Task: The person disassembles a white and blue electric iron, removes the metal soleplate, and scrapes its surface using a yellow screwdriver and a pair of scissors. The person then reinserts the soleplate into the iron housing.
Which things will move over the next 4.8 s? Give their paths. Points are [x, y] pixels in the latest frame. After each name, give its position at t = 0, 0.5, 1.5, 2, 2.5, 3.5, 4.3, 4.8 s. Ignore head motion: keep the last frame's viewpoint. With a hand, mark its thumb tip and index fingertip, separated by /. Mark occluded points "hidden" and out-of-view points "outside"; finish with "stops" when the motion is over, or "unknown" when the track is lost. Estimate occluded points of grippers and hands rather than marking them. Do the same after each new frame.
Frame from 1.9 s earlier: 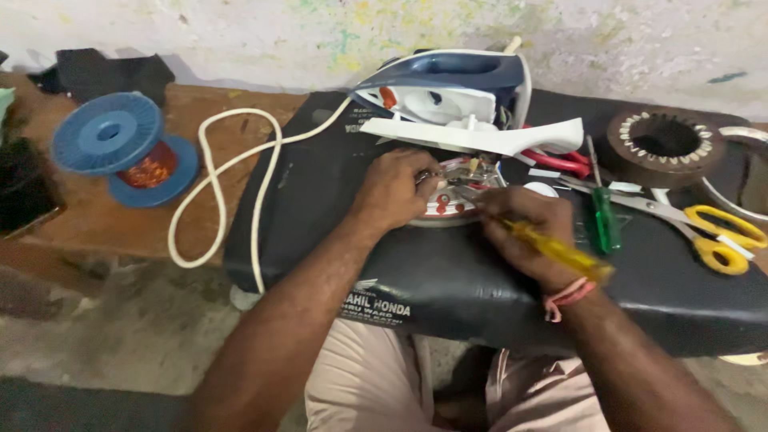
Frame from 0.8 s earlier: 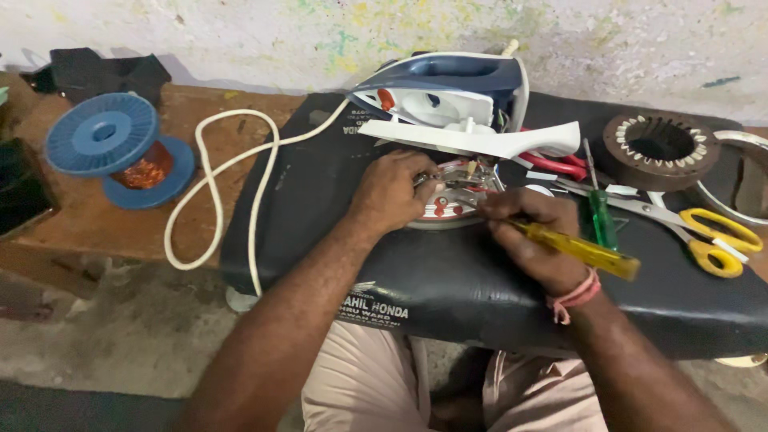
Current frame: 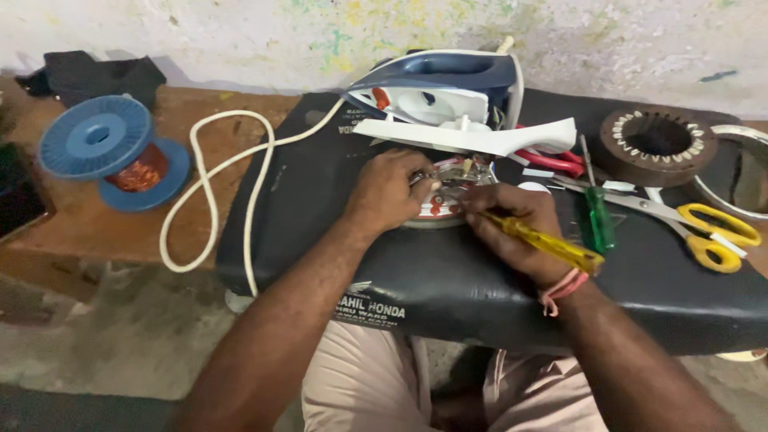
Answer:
yellow screwdriver: [536, 239] [563, 243] [562, 248] [555, 244] [533, 247] [614, 274] [610, 253] [601, 249]
metal iron soleplate: [446, 194] [452, 196] [455, 197] [448, 195] [447, 192] [457, 194] stops
left hand: [436, 183]/[432, 173] [434, 183]/[431, 174] [435, 185]/[431, 173] [433, 184]/[430, 173] [436, 184]/[431, 174] [439, 186]/[436, 171] [453, 237]/[458, 197] [457, 241]/[462, 201]
right hand: [480, 221]/[481, 214] [486, 216]/[488, 212] [486, 217]/[487, 212] [488, 227]/[488, 216] [482, 225]/[476, 216] [577, 197]/[574, 190] [569, 192]/[567, 188] [566, 192]/[566, 186]

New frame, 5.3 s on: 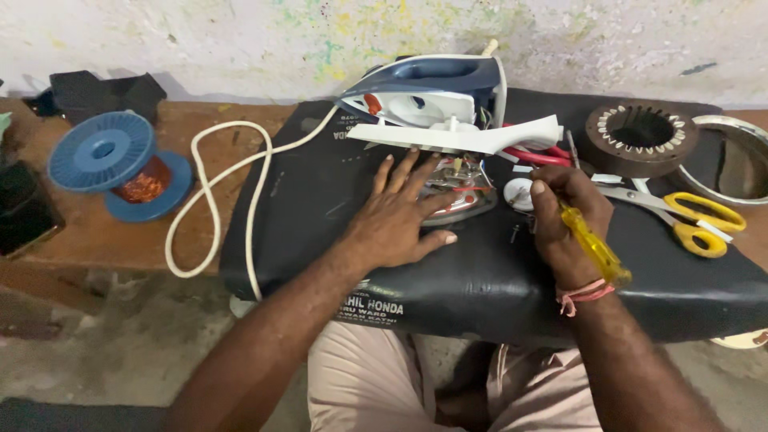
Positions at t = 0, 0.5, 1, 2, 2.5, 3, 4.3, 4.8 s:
yellow screwdriver: [583, 235] [588, 238] [588, 235] [597, 236] [598, 250] [483, 218] [482, 229] [477, 231]
metal iron soleplate: [448, 192] [444, 191] [442, 189] [442, 194] [439, 190] [414, 195] stops
left hand: [451, 241]/[454, 197] [446, 233]/[441, 195] [444, 238]/[444, 195] [414, 219]/[420, 200] [377, 183]/[385, 165] [367, 172]/[380, 164] [399, 213]/[397, 158] [397, 212]/[397, 160]
right hand: [538, 182]/[538, 176] [541, 184]/[543, 177] [538, 185]/[541, 177] [542, 188]/[543, 183] [531, 202]/[540, 188] [425, 196]/[432, 187] [429, 209]/[435, 200] [425, 209]/[434, 204]

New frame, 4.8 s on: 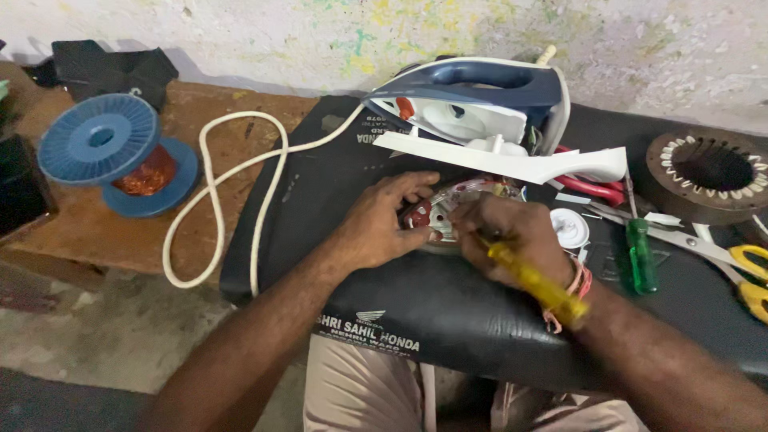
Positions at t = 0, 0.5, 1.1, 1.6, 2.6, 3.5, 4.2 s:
yellow screwdriver: [523, 272] [529, 270] [617, 240] [551, 265] [558, 267] [556, 272] [552, 267]
metal iron soleplate: [450, 212] [451, 213] [466, 217] [460, 217] stops
right hand: [464, 238]/[476, 235] [463, 239]/[471, 230] [505, 212]/[514, 207] [476, 244]/[489, 232] [479, 245]/[486, 233] stops

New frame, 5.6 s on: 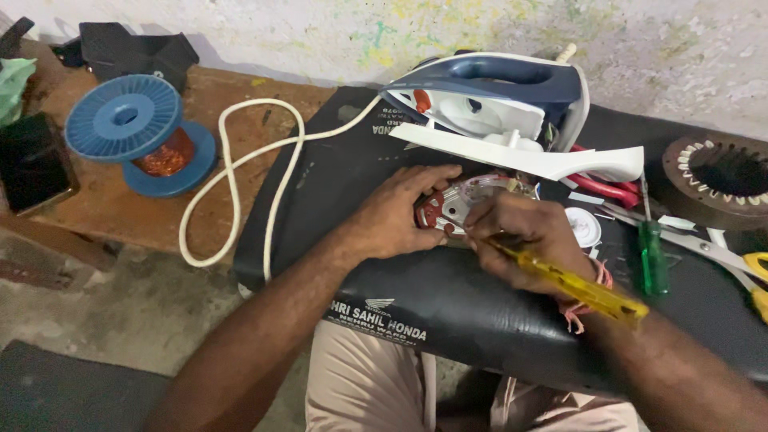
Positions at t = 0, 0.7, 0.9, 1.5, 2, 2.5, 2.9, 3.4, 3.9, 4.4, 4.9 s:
yellow screwdriver: [557, 276] [541, 278] [554, 269] [550, 265] [546, 265] [533, 280] [554, 261] [761, 292] [616, 307] [539, 274] [578, 240]
metal iron soleplate: [463, 208] [462, 206] [468, 208] [469, 208] [467, 208] [465, 207] [471, 209] [486, 210] [491, 210] [499, 204] [497, 199]
white plastic iron housing: [518, 154] [518, 154] [518, 154] [518, 154] [518, 154] [518, 154] [518, 154] [518, 154] [518, 154] [533, 137] [532, 134]
blue and white iron body with cord: [490, 97] [490, 97] [490, 97] [490, 97] [490, 97] [490, 97] [490, 97] [490, 97] [490, 97] [490, 93] [476, 79]
left hand: [439, 240]/[456, 169] [442, 240]/[459, 171] [445, 238]/[459, 172] [445, 239]/[459, 171] [447, 241]/[462, 173] [442, 239]/[462, 172] [443, 241]/[459, 172] [461, 259]/[463, 170] [463, 248]/[458, 175] [466, 223]/[454, 168] [449, 202]/[452, 190]
right hand: [479, 248]/[481, 235] [476, 245]/[487, 236] [478, 238]/[494, 227] [480, 230]/[491, 220] [483, 240]/[492, 229] [481, 246]/[488, 237] [481, 226]/[493, 218] [701, 188]/[677, 171] [573, 245]/[591, 241] [543, 234]/[558, 215] [578, 183]/[594, 165]

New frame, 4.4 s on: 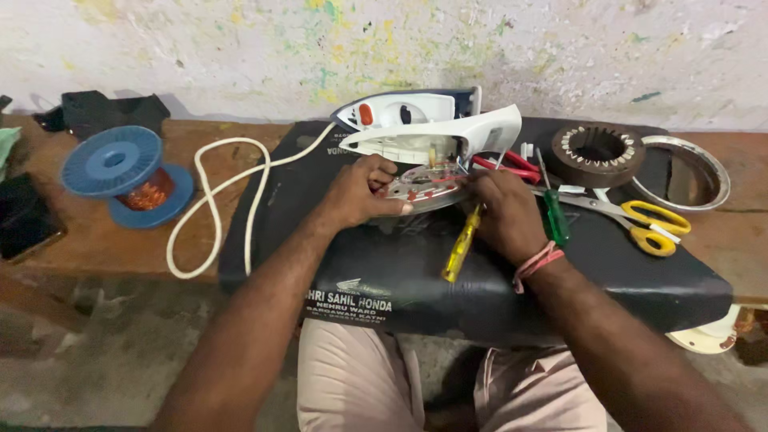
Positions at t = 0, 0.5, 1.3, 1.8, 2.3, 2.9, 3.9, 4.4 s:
yellow screwdriver: [464, 238] [480, 201] [519, 134] [493, 157] [539, 145] [526, 143] [492, 150] [547, 135]
metal iron soleplate: [427, 191] [423, 184] [413, 172] stops
white plastic iron housing: [439, 136] [437, 132] [427, 118] stops
left hand: [406, 210]/[392, 172] [390, 194]/[392, 188] [384, 175]/[383, 178] [393, 197]/[387, 176] [388, 199]/[383, 166] [388, 202]/[384, 169] [383, 173]/[382, 164] [390, 189]/[385, 172]
right hand: [462, 207]/[468, 189] [471, 160]/[479, 146] [449, 158]/[456, 154] [432, 170]/[438, 165] [455, 151]/[459, 153] [454, 153]/[459, 154] [437, 167]/[442, 167] [456, 157]/[461, 160]

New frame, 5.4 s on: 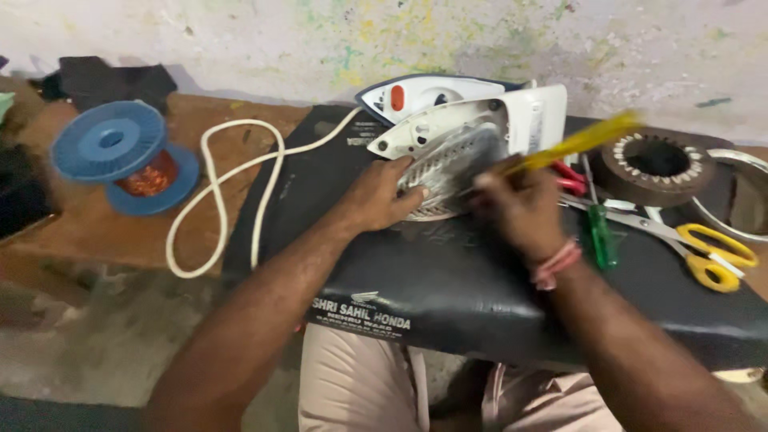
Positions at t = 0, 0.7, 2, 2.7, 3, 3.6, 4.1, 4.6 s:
yellow screwdriver: [559, 151] [539, 153] [598, 189] [508, 225] [502, 200] [507, 183] [607, 137] [565, 166]
right hand: [489, 170]/[494, 170] [480, 176]/[487, 176] [510, 162]/[519, 157] [458, 183]/[470, 176] [447, 172]/[467, 176] [449, 156]/[475, 170] [522, 171]/[520, 166] [590, 208]/[600, 188]

